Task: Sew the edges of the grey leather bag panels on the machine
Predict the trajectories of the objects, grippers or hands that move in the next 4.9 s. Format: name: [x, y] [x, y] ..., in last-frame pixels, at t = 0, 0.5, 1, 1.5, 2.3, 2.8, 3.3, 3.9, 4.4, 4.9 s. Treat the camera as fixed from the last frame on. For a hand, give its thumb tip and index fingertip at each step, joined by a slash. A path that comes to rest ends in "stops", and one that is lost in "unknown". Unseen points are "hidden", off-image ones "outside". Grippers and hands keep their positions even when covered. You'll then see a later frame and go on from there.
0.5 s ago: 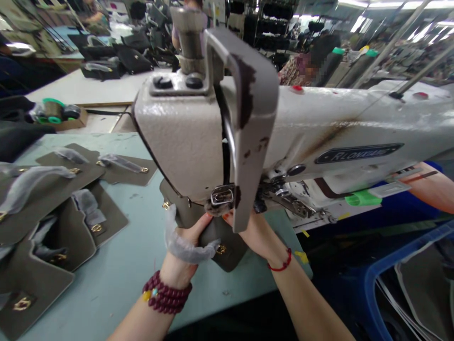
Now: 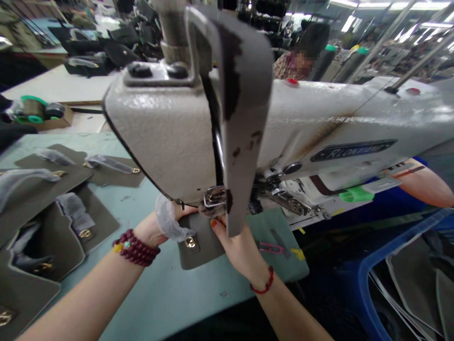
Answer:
grey leather bag panel with wrapped handle: [199, 227] [186, 226] [186, 231] [188, 228] [180, 220] [178, 218] [175, 229] [158, 240] [155, 238] [154, 234]
left hand: [205, 215]/[205, 198] [184, 206]/[185, 202] [208, 242]/[210, 253] unknown
right hand: [214, 220]/[210, 233] [210, 233]/[211, 249] [210, 244]/[213, 259] [214, 240]/[211, 260] [210, 215]/[202, 230] [211, 223]/[203, 237] [224, 220]/[222, 238] [208, 222]/[218, 241] [217, 232]/[208, 242] [216, 234]/[210, 249]

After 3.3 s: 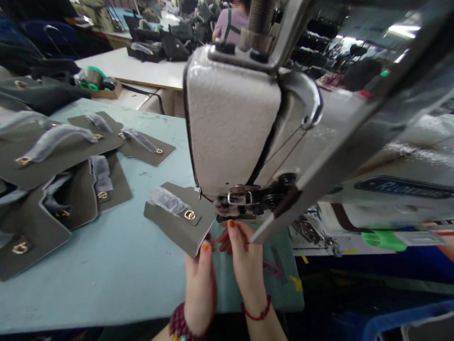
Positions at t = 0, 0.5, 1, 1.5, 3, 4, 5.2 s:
grey leather bag panel with wrapped handle: [180, 216] [163, 222] [161, 219] [161, 215] [175, 205] [163, 215] [160, 214]
left hand: [189, 250]/[194, 233] [197, 234]/[210, 205] [202, 224]/[201, 207] [201, 225]/[190, 221] unknown
right hand: [229, 223]/[223, 240] [214, 220]/[218, 242] [220, 232]/[207, 239] [218, 234]/[207, 247] [220, 210]/[206, 226] [219, 210]/[212, 231] [218, 226]/[209, 243]

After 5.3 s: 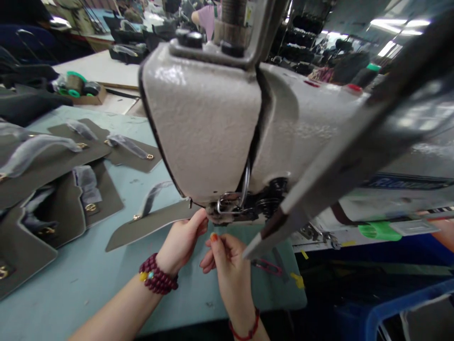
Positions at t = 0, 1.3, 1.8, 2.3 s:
grey leather bag panel with wrapped handle: [155, 224] [158, 241] [157, 270] [202, 289]
right hand: [215, 232]/[207, 250] [198, 215]/[188, 223] [200, 219]/[199, 243] [210, 222]/[219, 243]

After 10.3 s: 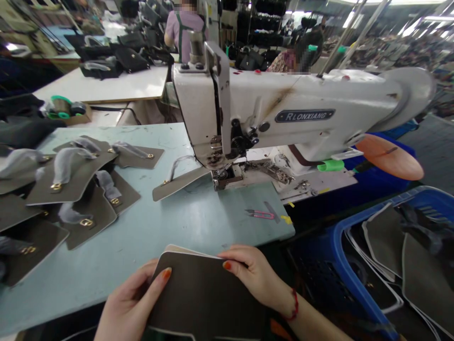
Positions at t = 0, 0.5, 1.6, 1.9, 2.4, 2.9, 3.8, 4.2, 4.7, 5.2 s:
grey leather bag panel with wrapped handle: [202, 294] [200, 296] [186, 291] [183, 294] [186, 287] [195, 278] [203, 285] [171, 278] [158, 249] [175, 247]
left hand: [169, 274]/[170, 267] [174, 280]/[172, 282] [187, 286]/[193, 289] [188, 288]/[194, 294] [192, 282]/[194, 285] [193, 269]/[196, 281] [203, 281]/[206, 298] unknown
right hand: [223, 263]/[215, 262] [215, 268]/[207, 271] [197, 269]/[184, 270] [194, 272]/[181, 272] [200, 266]/[191, 270] [206, 259]/[199, 270] [204, 273]/[199, 284] [233, 240]/[238, 251] [208, 262]/[198, 275] [203, 272]/[200, 285]

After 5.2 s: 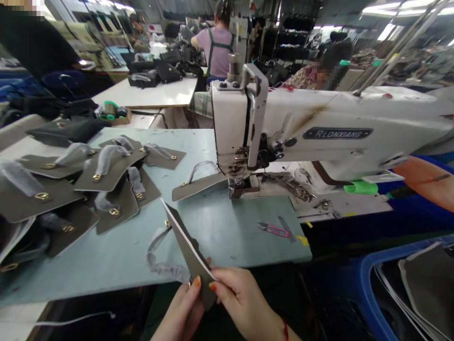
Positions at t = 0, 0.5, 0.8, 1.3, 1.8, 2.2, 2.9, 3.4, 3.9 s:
grey leather bag panel with wrapped handle: [186, 251] [202, 177] [208, 178] [213, 183] [214, 180] [212, 182] [211, 180] [205, 172] [197, 172]
left hand: [196, 276]/[208, 267] [217, 192]/[217, 197] [223, 181]/[219, 180] [225, 181]/[221, 179] [227, 191]/[224, 195] [226, 190]/[226, 194] [227, 184]/[224, 187] [225, 186]/[222, 188] [226, 186]/[222, 194]
right hand: [211, 283]/[207, 298] [223, 205]/[224, 220] [226, 190]/[227, 207] [229, 191]/[227, 209] [228, 192]/[228, 206] [228, 192]/[227, 206] [228, 192]/[224, 203] [226, 198]/[224, 209] [228, 202]/[225, 213]

